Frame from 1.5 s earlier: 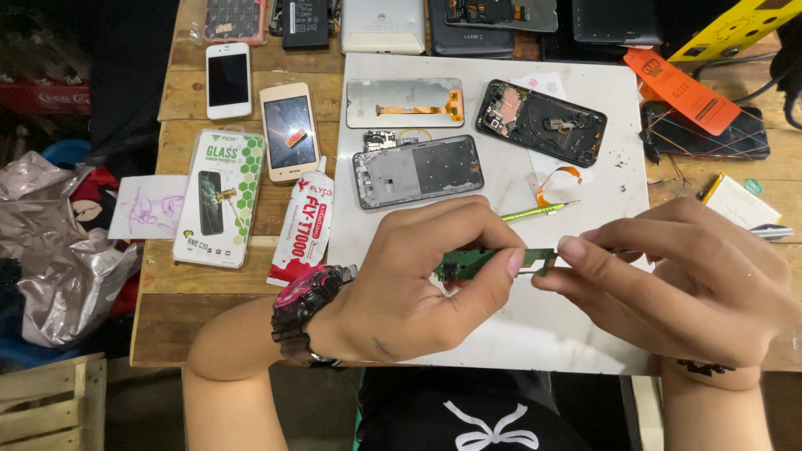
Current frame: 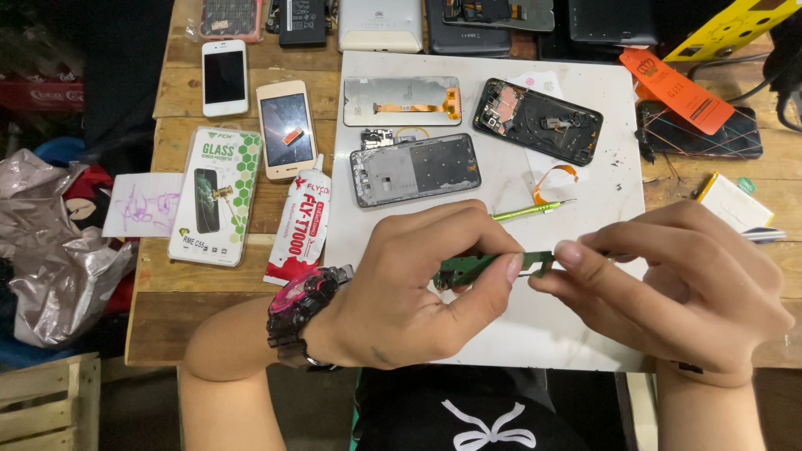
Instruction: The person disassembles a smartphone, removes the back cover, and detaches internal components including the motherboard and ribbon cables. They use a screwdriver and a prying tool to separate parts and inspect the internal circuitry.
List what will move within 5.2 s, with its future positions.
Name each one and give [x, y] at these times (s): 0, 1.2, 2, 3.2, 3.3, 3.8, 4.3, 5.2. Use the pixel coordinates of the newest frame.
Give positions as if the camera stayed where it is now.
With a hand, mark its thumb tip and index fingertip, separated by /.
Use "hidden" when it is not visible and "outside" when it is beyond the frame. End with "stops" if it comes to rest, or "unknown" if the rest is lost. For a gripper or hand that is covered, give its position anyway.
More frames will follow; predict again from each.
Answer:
green circuit board: [489, 266] [486, 263] [502, 277] [508, 276] [507, 285] [489, 262] stops
metal tweezers: [759, 236] [759, 241] [670, 250] [655, 227] [669, 226] [756, 222] [753, 242] [735, 219]
left hand: [511, 273]/[505, 267] [509, 273]/[505, 263] [524, 292]/[504, 278] [527, 301]/[536, 273] [527, 308]/[530, 281] [516, 275]/[515, 255] stops
right hand: [542, 265]/[560, 251] [541, 265]/[568, 246] [554, 279]/[593, 212] [625, 223]/[634, 203] [612, 221]/[630, 201] [575, 234]/[558, 224] [577, 229]/[544, 231] [572, 237]/[556, 233]

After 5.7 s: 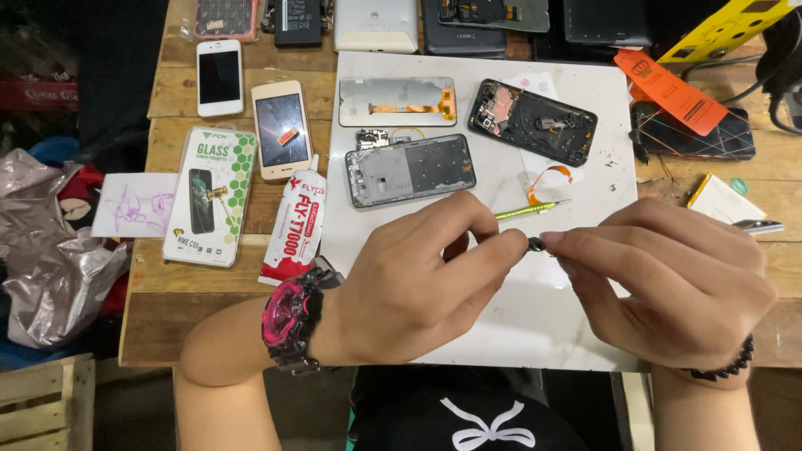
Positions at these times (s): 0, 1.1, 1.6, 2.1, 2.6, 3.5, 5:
green circuit board: [531, 244] [527, 262] [524, 258] [529, 256] [536, 247] [532, 242] [524, 237]
metal tweezers: [756, 227] [789, 239] [795, 244] [778, 236] [785, 240] [764, 257] [547, 255]
left hand: [504, 265]/[519, 244] [500, 273]/[537, 265] [494, 272]/[537, 263] [499, 269]/[537, 257] [504, 276]/[537, 252] [496, 272]/[515, 246] [483, 274]/[511, 253]
right hand: [572, 234]/[566, 226] [547, 265]/[564, 243] [566, 261]/[577, 248] [549, 258]/[551, 243] [563, 252]/[562, 244] [576, 246]/[580, 244] [574, 247]/[571, 243]

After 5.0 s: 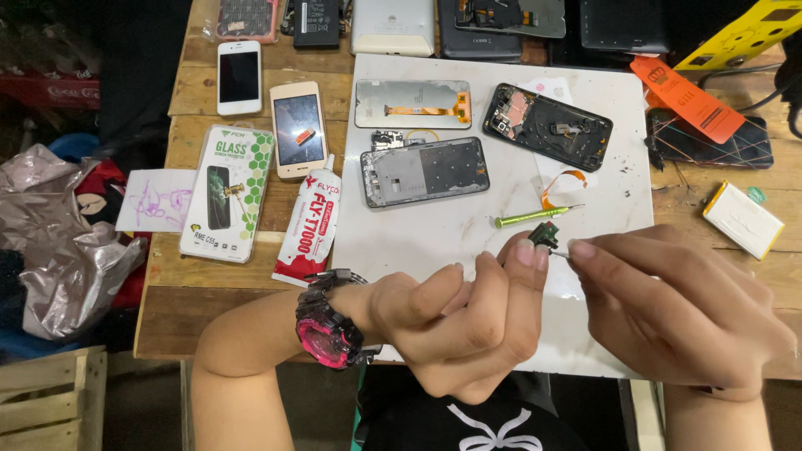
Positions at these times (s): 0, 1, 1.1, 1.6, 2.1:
green circuit board: [540, 236] [539, 236] [533, 258] [535, 291] [537, 307]
metal tweezers: [561, 256] [573, 255] [594, 261] [596, 265] [598, 285]
left hand: [498, 272]/[526, 251] [498, 246]/[523, 249] [505, 236]/[531, 256] [523, 256]/[545, 273] [537, 271]/[552, 304]
right hand: [589, 248]/[586, 244] [609, 260]/[593, 245] [623, 258]/[616, 248] [623, 254]/[616, 252] [610, 271]/[624, 256]

